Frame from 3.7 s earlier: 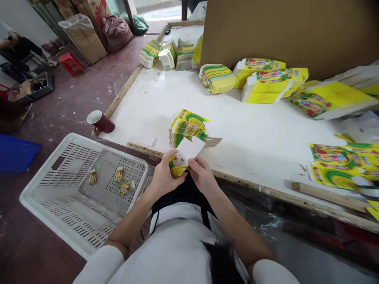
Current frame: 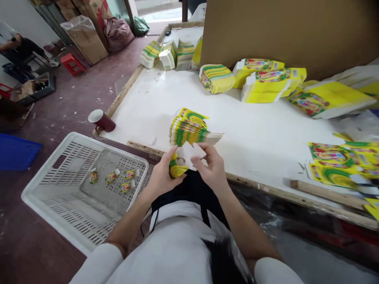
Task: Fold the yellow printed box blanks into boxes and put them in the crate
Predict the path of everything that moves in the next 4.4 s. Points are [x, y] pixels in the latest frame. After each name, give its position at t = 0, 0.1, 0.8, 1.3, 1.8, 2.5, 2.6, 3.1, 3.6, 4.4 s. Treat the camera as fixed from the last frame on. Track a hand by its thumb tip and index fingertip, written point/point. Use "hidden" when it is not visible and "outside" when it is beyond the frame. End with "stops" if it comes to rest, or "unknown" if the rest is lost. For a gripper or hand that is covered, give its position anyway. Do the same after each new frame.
yellow printed box: [182, 160] [183, 163] [186, 165] [178, 162] [172, 160] [178, 160] [178, 160] [174, 161] stops
left hand: [183, 174]/[174, 147] [184, 177]/[177, 149] [178, 177]/[183, 160] [180, 172]/[172, 155] [166, 158]/[159, 151] [173, 160]/[170, 154] [172, 161]/[170, 154] [168, 161]/[165, 155] [169, 161]/[166, 156] [170, 165]/[166, 159]
right hand: [189, 157]/[192, 148] [188, 153]/[185, 154] [184, 162]/[180, 149] [185, 165]/[177, 159] [185, 168]/[176, 160] [184, 165]/[187, 139] [183, 165]/[183, 140] [180, 164]/[182, 141] [182, 160]/[180, 143] [181, 156]/[178, 142]

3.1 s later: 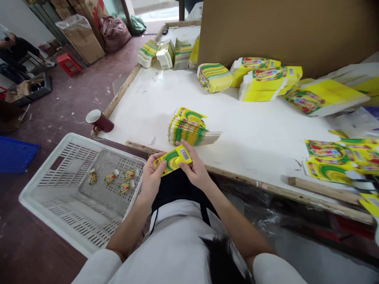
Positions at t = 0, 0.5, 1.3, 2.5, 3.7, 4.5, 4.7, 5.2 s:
yellow printed box: hidden hidden hidden [175, 130] [166, 157] [183, 161] [182, 161] [178, 158]
left hand: [167, 160]/[164, 155] [168, 160]/[165, 155] [170, 164]/[166, 158] [154, 165]/[149, 147] [177, 164]/[169, 150] [182, 169]/[175, 152] [181, 170]/[177, 155] [178, 169]/[172, 152]
right hand: [180, 163]/[181, 139] [181, 158]/[180, 142] [180, 155]/[177, 141] [185, 145]/[185, 132] [177, 163]/[167, 161] [182, 152]/[177, 149] [177, 156]/[174, 148] [181, 162]/[176, 145]

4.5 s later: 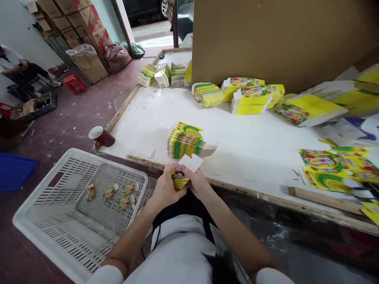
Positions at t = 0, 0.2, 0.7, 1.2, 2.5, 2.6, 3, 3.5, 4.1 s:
yellow printed box: [183, 174] [182, 175] [179, 172] [176, 167] [130, 181] [126, 182] stops
yellow printed box: hidden hidden hidden hidden [186, 135] [187, 137] [148, 167] [163, 169] [166, 170]
left hand: [183, 183]/[176, 165] [182, 184]/[178, 169] [179, 183]/[172, 166] [168, 169]/[154, 157] [152, 173]/[148, 166] [167, 173]/[163, 162] [131, 164]/[150, 158] [148, 169]/[152, 157] [179, 176]/[164, 159]
right hand: [182, 166]/[177, 163] [177, 170]/[174, 161] [182, 175]/[176, 159] [184, 175]/[179, 165] [194, 145]/[192, 136] [192, 150]/[191, 140] [160, 190]/[161, 172] [181, 170]/[179, 171] [182, 182]/[178, 174]

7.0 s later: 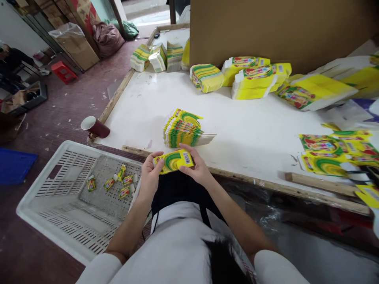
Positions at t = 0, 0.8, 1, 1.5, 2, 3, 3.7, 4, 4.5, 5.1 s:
yellow printed box: [174, 161] [160, 163] [122, 167] [122, 200] stops
yellow printed box: hidden hidden hidden [172, 130] [155, 158] [173, 159] [181, 167] [171, 164] [167, 159] [168, 158]
left hand: [165, 159]/[162, 154] [155, 163]/[151, 159] [118, 170]/[112, 167] [139, 170]/[132, 154] [134, 158]/[151, 149] [180, 173]/[164, 147] [181, 180]/[177, 164] [176, 178]/[177, 161] [162, 162]/[151, 154] [159, 159]/[150, 151]
right hand: [177, 166]/[178, 147] [172, 157]/[169, 146] [186, 137]/[189, 124] [181, 145]/[182, 129] [160, 170]/[159, 157] [179, 161]/[183, 153] [174, 164]/[174, 158] [170, 175]/[166, 153] [176, 166]/[169, 157] [174, 165]/[177, 151]

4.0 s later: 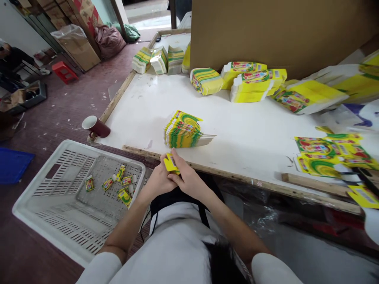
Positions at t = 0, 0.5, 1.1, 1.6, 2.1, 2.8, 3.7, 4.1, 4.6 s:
yellow printed box: [171, 163] [167, 159] [168, 157] [146, 171] [118, 190] stops
yellow printed box: hidden hidden hidden [185, 122] [147, 157] [172, 158] [173, 159] [179, 167] [175, 160]
left hand: [176, 177]/[178, 161] [163, 161]/[152, 153] [160, 158]/[151, 150] [120, 163]/[110, 157] [140, 152]/[154, 148] [176, 179]/[166, 148] [178, 175]/[166, 149] [175, 180]/[175, 162] [168, 165]/[155, 154]
right hand: [171, 174]/[167, 153] [177, 165]/[170, 157] [175, 164]/[178, 150] [194, 134]/[195, 123] [157, 183]/[160, 162] [177, 169]/[167, 163] [187, 160]/[180, 163] [177, 165]/[173, 154] [184, 160]/[181, 144]

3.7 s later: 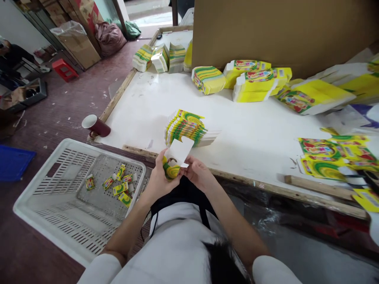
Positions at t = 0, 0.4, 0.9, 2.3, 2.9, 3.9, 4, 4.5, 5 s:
yellow printed box: [175, 161] [180, 168] [176, 162] [116, 176] [125, 193] stops
yellow printed box: hidden hidden hidden hidden [157, 155] [168, 162] [173, 163] stops
left hand: [179, 176]/[168, 149] [176, 181]/[177, 163] [169, 166]/[156, 154] [113, 168]/[105, 160] [162, 156]/[163, 145] [175, 178]/[169, 154] [177, 175]/[172, 153] [173, 170]/[169, 152] [172, 169]/[168, 152]
right hand: [189, 161]/[181, 164] [179, 166]/[174, 154] [185, 161]/[182, 145] [200, 128]/[201, 118] [174, 162]/[173, 151] [175, 171]/[170, 164] [179, 165]/[181, 146] [179, 159]/[178, 161] [179, 165]/[179, 164]

